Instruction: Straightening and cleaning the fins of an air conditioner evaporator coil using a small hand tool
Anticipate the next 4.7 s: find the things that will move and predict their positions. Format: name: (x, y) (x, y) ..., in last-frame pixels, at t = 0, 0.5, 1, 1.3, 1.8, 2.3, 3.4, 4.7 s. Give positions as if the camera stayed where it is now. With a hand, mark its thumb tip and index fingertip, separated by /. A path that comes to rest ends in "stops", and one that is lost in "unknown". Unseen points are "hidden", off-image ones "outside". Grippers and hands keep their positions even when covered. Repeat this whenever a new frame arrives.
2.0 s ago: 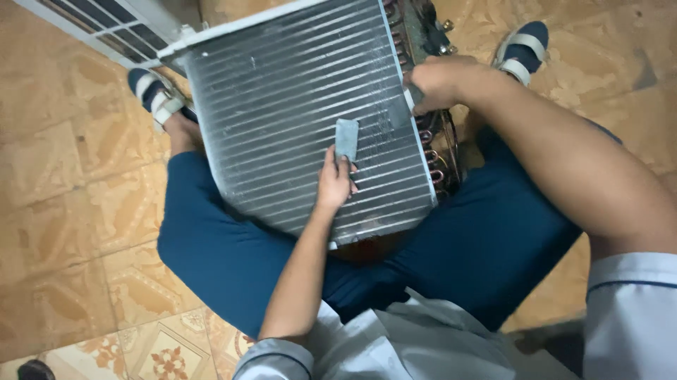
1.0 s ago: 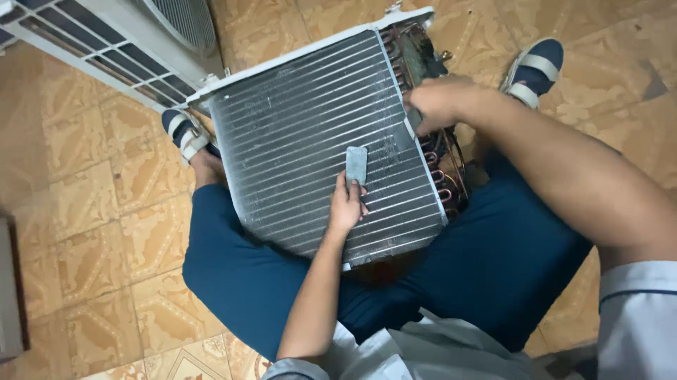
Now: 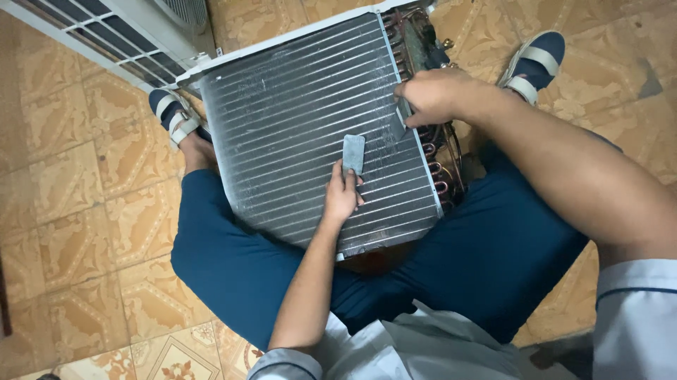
flat gray rounded fin tool: (352, 155) (353, 154) (376, 147) (374, 146) (347, 156) (333, 154) stops
left hand: (349, 171)/(347, 159) (349, 171)/(346, 158) (367, 164)/(364, 150) (364, 164)/(362, 150) (344, 172)/(340, 156) (331, 169)/(329, 158) stops

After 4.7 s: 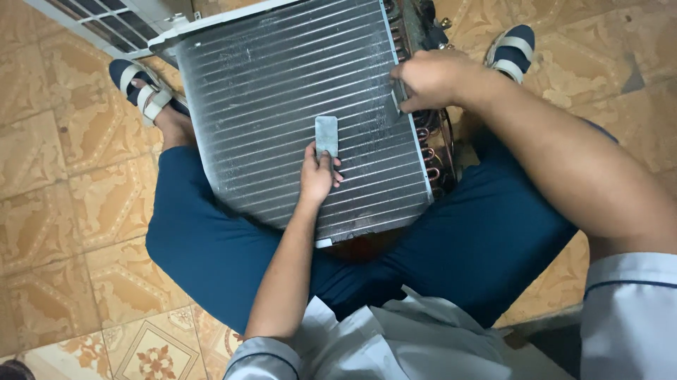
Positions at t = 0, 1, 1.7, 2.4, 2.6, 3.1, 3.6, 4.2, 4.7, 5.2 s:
flat gray rounded fin tool: (327, 137) (371, 123) (372, 121) (372, 125) (371, 126) (373, 130) (375, 132) (375, 138) stops
left hand: (324, 153)/(321, 142) (366, 145)/(357, 130) (365, 136)/(364, 116) (360, 144)/(362, 122) (363, 145)/(361, 125) (366, 153)/(357, 130) (370, 152)/(358, 131) (370, 158)/(368, 139) (370, 160)/(361, 138) (386, 161)/(367, 136)
right hand: (409, 108)/(402, 79) (416, 106)/(409, 83) stops

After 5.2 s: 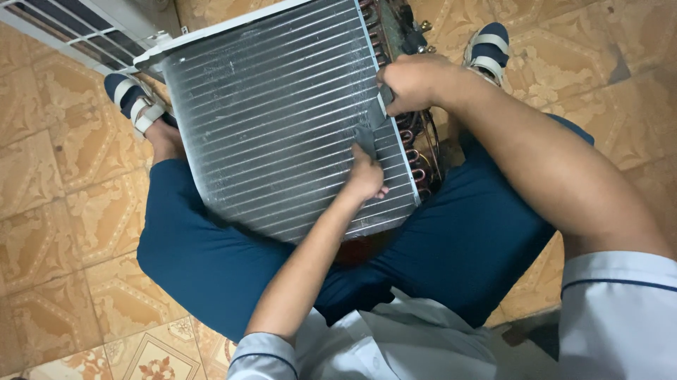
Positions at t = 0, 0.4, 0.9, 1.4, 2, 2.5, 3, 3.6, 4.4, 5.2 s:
flat gray rounded fin tool: (365, 144) (369, 143) (365, 143) (358, 135) (363, 134) (360, 136) (363, 139) (367, 142) (361, 128) (359, 123)
left hand: (372, 165)/(353, 141) (372, 169)/(356, 141) (361, 170)/(354, 140) (359, 162)/(344, 137) (364, 159)/(348, 134) (357, 164)/(351, 132) (363, 163)/(349, 140) (366, 171)/(353, 144) (360, 154)/(345, 130) (359, 141)/(355, 116)

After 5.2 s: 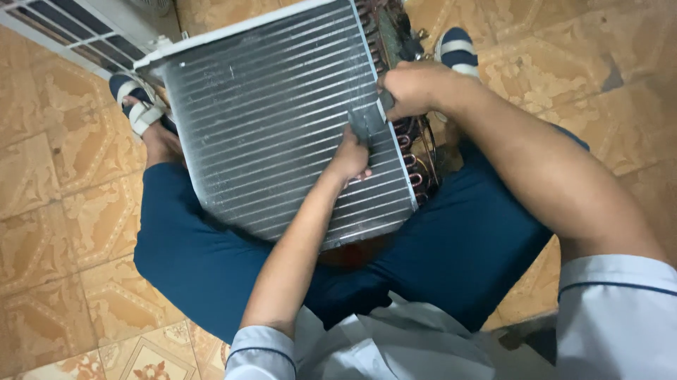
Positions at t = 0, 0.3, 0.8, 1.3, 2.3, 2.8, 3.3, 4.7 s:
flat gray rounded fin tool: (359, 128) (362, 129) (358, 140) (358, 141) (363, 142) (360, 146) (357, 149) (366, 151)
left hand: (358, 146)/(354, 121) (360, 151)/(351, 126) (353, 162)/(349, 135) (352, 162)/(346, 137) (350, 163)/(352, 140) (352, 162)/(350, 138) (349, 170)/(355, 146) (362, 172)/(356, 146)

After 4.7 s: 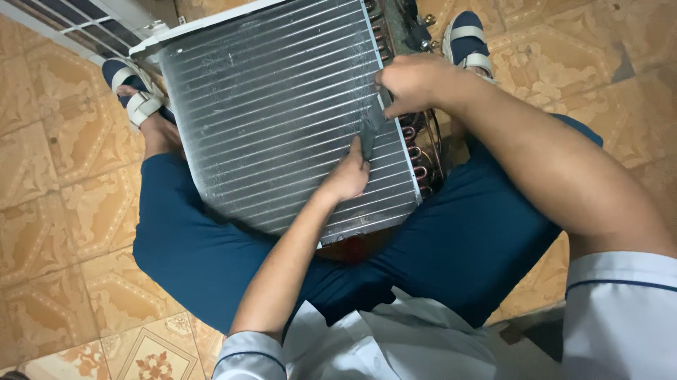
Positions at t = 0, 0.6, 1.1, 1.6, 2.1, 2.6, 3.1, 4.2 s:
flat gray rounded fin tool: (367, 144) (358, 143) (359, 129) (362, 128) (368, 129) (365, 130) stops
left hand: (362, 165)/(357, 138) (355, 165)/(344, 140) (355, 153)/(344, 131) (365, 151)/(352, 135) (367, 156)/(356, 132) (364, 148)/(356, 134) (355, 149)/(351, 125) (355, 151)/(350, 122)
right hand: (396, 114)/(385, 88) (395, 116)/(386, 91) (395, 115)/(395, 96) (385, 119)/(392, 99) (388, 118)/(393, 96) (387, 121)/(394, 99) (397, 116)/(396, 101) (394, 118)/(385, 93)

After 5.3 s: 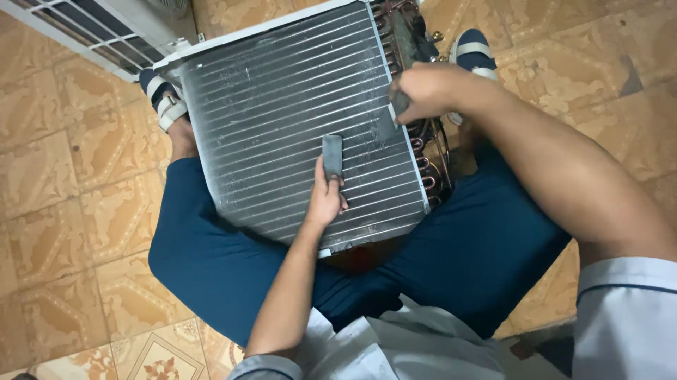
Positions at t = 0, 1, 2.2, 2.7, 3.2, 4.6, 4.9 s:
flat gray rounded fin tool: (332, 156) (364, 151) (379, 148) stops
left hand: (333, 180)/(320, 155) (361, 169)/(359, 147) (377, 167)/(372, 145) (375, 177)/(361, 154) (371, 167)/(364, 142) (373, 169)/(359, 151) (378, 175)/(363, 152)

